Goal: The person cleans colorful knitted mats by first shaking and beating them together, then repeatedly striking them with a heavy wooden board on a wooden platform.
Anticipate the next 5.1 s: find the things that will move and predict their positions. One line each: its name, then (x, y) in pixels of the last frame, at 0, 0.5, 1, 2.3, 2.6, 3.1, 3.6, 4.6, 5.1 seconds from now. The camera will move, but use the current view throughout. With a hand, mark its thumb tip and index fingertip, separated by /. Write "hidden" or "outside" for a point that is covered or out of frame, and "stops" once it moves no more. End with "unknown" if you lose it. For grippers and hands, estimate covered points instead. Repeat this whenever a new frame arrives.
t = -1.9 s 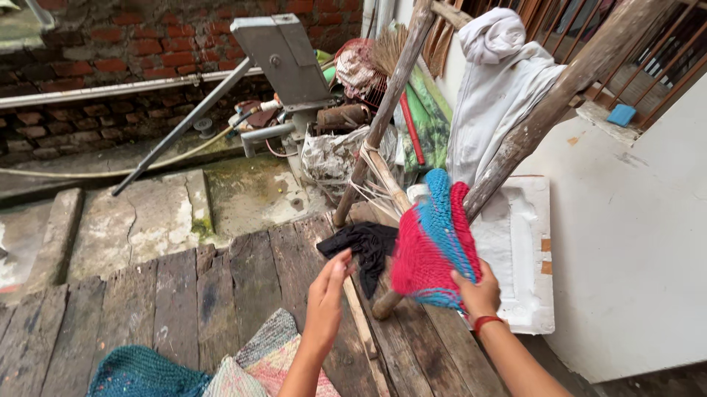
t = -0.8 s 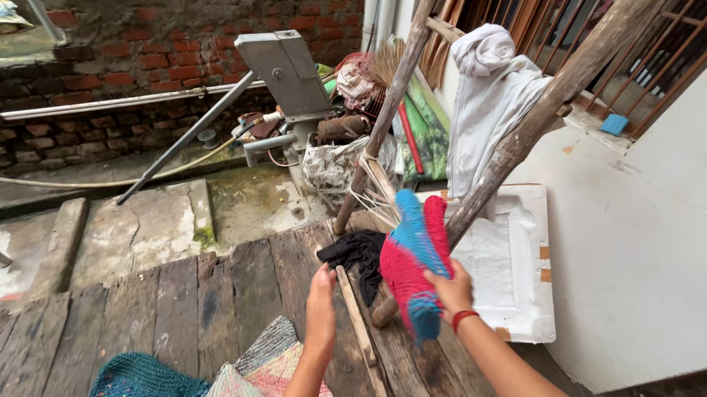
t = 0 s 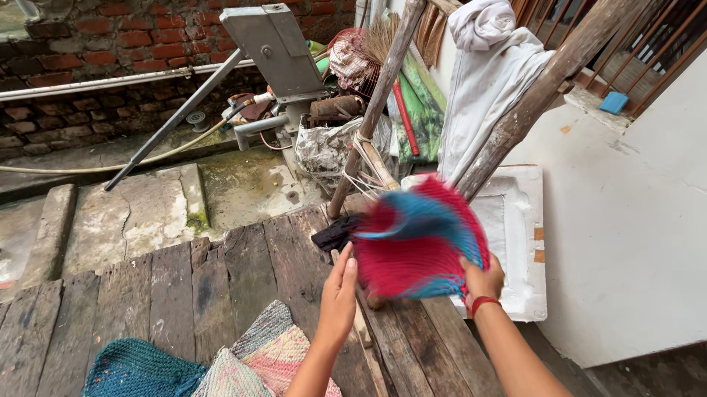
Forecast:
red and blue knitted mat: (422, 243) (311, 289) (426, 241) (337, 241) (344, 265) (412, 257) (430, 341) (445, 335) (445, 335)
left hand: (349, 265)/(349, 252) (277, 289)/(253, 297) (332, 270)/(348, 261) (303, 281)/(287, 279) (351, 288)/(346, 281) (378, 269)/(374, 259) (323, 349)/(323, 344) (289, 369)/(291, 368) (282, 372)/(269, 361)
right hand: (450, 255)/(463, 239) (357, 300)/(356, 270) (450, 258)/(462, 247) (369, 264)/(363, 232) (413, 281)/(401, 249) (433, 265)/(432, 239) (462, 332)/(454, 310) (382, 362)/(378, 352) (385, 355)/(381, 346)

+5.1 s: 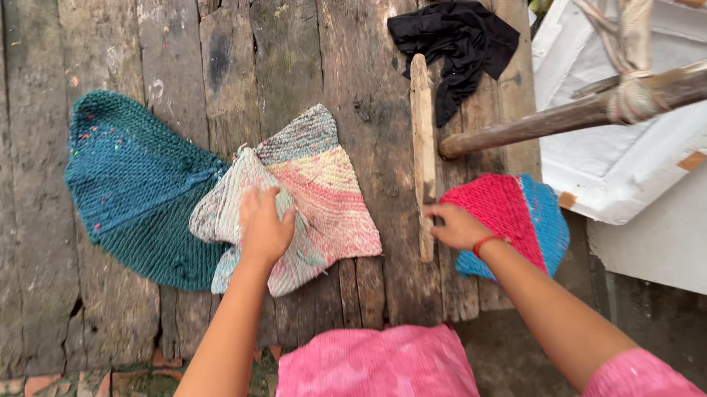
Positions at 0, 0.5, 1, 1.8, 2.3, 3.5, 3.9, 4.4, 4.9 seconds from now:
pastel multicolored knitted mat: (287, 204) (276, 197) (273, 198) (270, 203) (276, 198) (286, 188) (285, 201) (287, 200) (287, 194)
wooden washing paddle: (423, 154) (402, 140) (408, 148) stops
left hand: (293, 209)/(278, 189) (280, 232)/(241, 200) (282, 230)/(237, 194) (269, 174)/(243, 141) (268, 174)/(234, 145) (304, 222)/(304, 211) (339, 237)/(342, 209) (339, 230)/(344, 215) (326, 205)/(306, 211)
right hand: (429, 230)/(426, 216) (413, 205)/(430, 171) (408, 216)/(433, 201) (410, 217)/(434, 195) stops

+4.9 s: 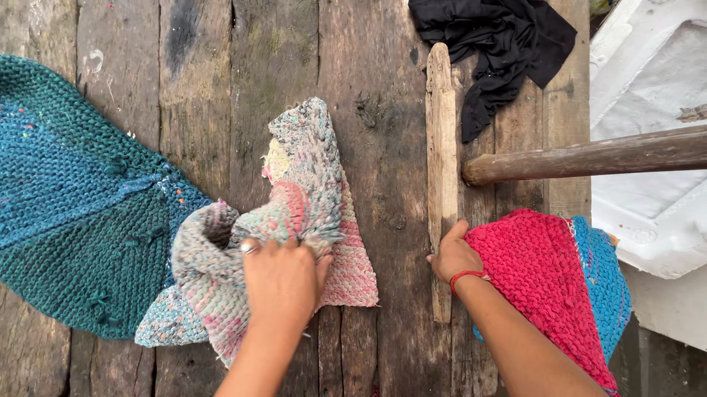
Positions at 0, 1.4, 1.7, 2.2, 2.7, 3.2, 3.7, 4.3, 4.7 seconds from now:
pastel multicolored knitted mat: (271, 243) outside (317, 122) (308, 123) (307, 103) (287, 103) (292, 100) (271, 108) (271, 108)
wooden washing paddle: (442, 179) (442, 179) (431, 182) (437, 176) (440, 174) (434, 174) (421, 173) (414, 114) (321, 166)
left hand: (327, 261)/(298, 269) (293, 1)/outside (315, 242)/(313, 236) (307, 233)/(298, 236) (341, 163)/(356, 154) (273, 198)/(245, 156) (289, 199)/(262, 166) (324, 229)/(277, 180) (321, 233)/(277, 189)
right hand: (433, 257)/(466, 226) (432, 255)/(467, 223) (424, 254)/(456, 225) (426, 252)/(456, 226) (429, 249)/(461, 218) (425, 250)/(452, 223) (411, 248)/(432, 225) (382, 229)/(430, 184) (352, 261)/(380, 229)

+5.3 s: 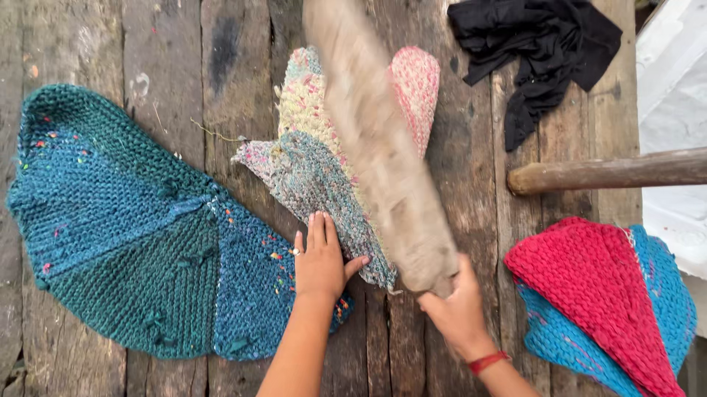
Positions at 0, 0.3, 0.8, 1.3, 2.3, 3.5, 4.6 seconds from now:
wooden washing paddle: (384, 154) (544, 119) (378, 198) (496, 110) (440, 100) (322, 229) (321, 228)
left hand: (367, 260)/(323, 213) (354, 265)/(327, 215) (326, 267)/(330, 216) (325, 246)/(327, 212) (324, 269)/(328, 221) (326, 276)/(324, 286) (333, 289)/(296, 254)
right hand: (416, 287)/(433, 255) (454, 249)/(508, 190) (416, 295)/(437, 268) (442, 222)/(495, 172) (420, 226)/(484, 170) (424, 279)/(429, 241) (421, 276)/(424, 240)

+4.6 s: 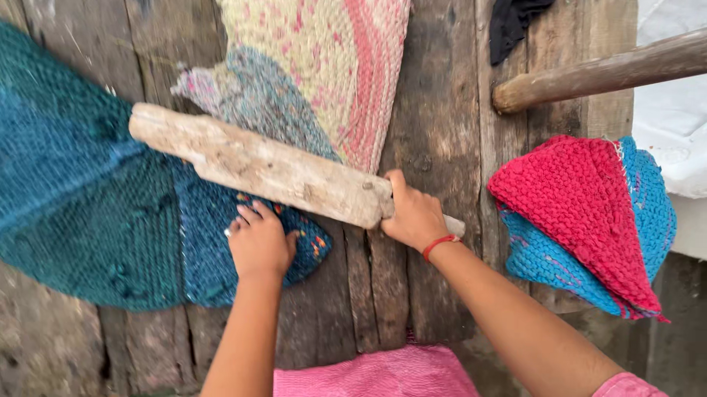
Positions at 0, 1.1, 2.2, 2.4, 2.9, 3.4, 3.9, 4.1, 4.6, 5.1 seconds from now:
wooden washing paddle: (276, 171) (274, 107) (320, 95) (311, 87) (372, 80) (452, 57) (348, 67) (372, 60) (262, 111) (329, 141)
left hand: (296, 236)/(252, 202) (291, 232)/(247, 199) (285, 228)/(243, 197) (285, 229)/(245, 199) (276, 229)/(241, 200) (280, 230)/(246, 202) (281, 229)/(245, 200) (282, 229)/(245, 199) (275, 228)/(249, 199) (291, 232)/(250, 203)
right hand: (389, 216)/(391, 179) (363, 185)/(389, 130) (392, 186)/(423, 148) (394, 185)/(420, 153) (408, 192)/(442, 159) (408, 207)/(442, 166) (404, 184)/(433, 146) (391, 186)/(440, 132) (397, 220)/(417, 181) (412, 229)/(431, 194)

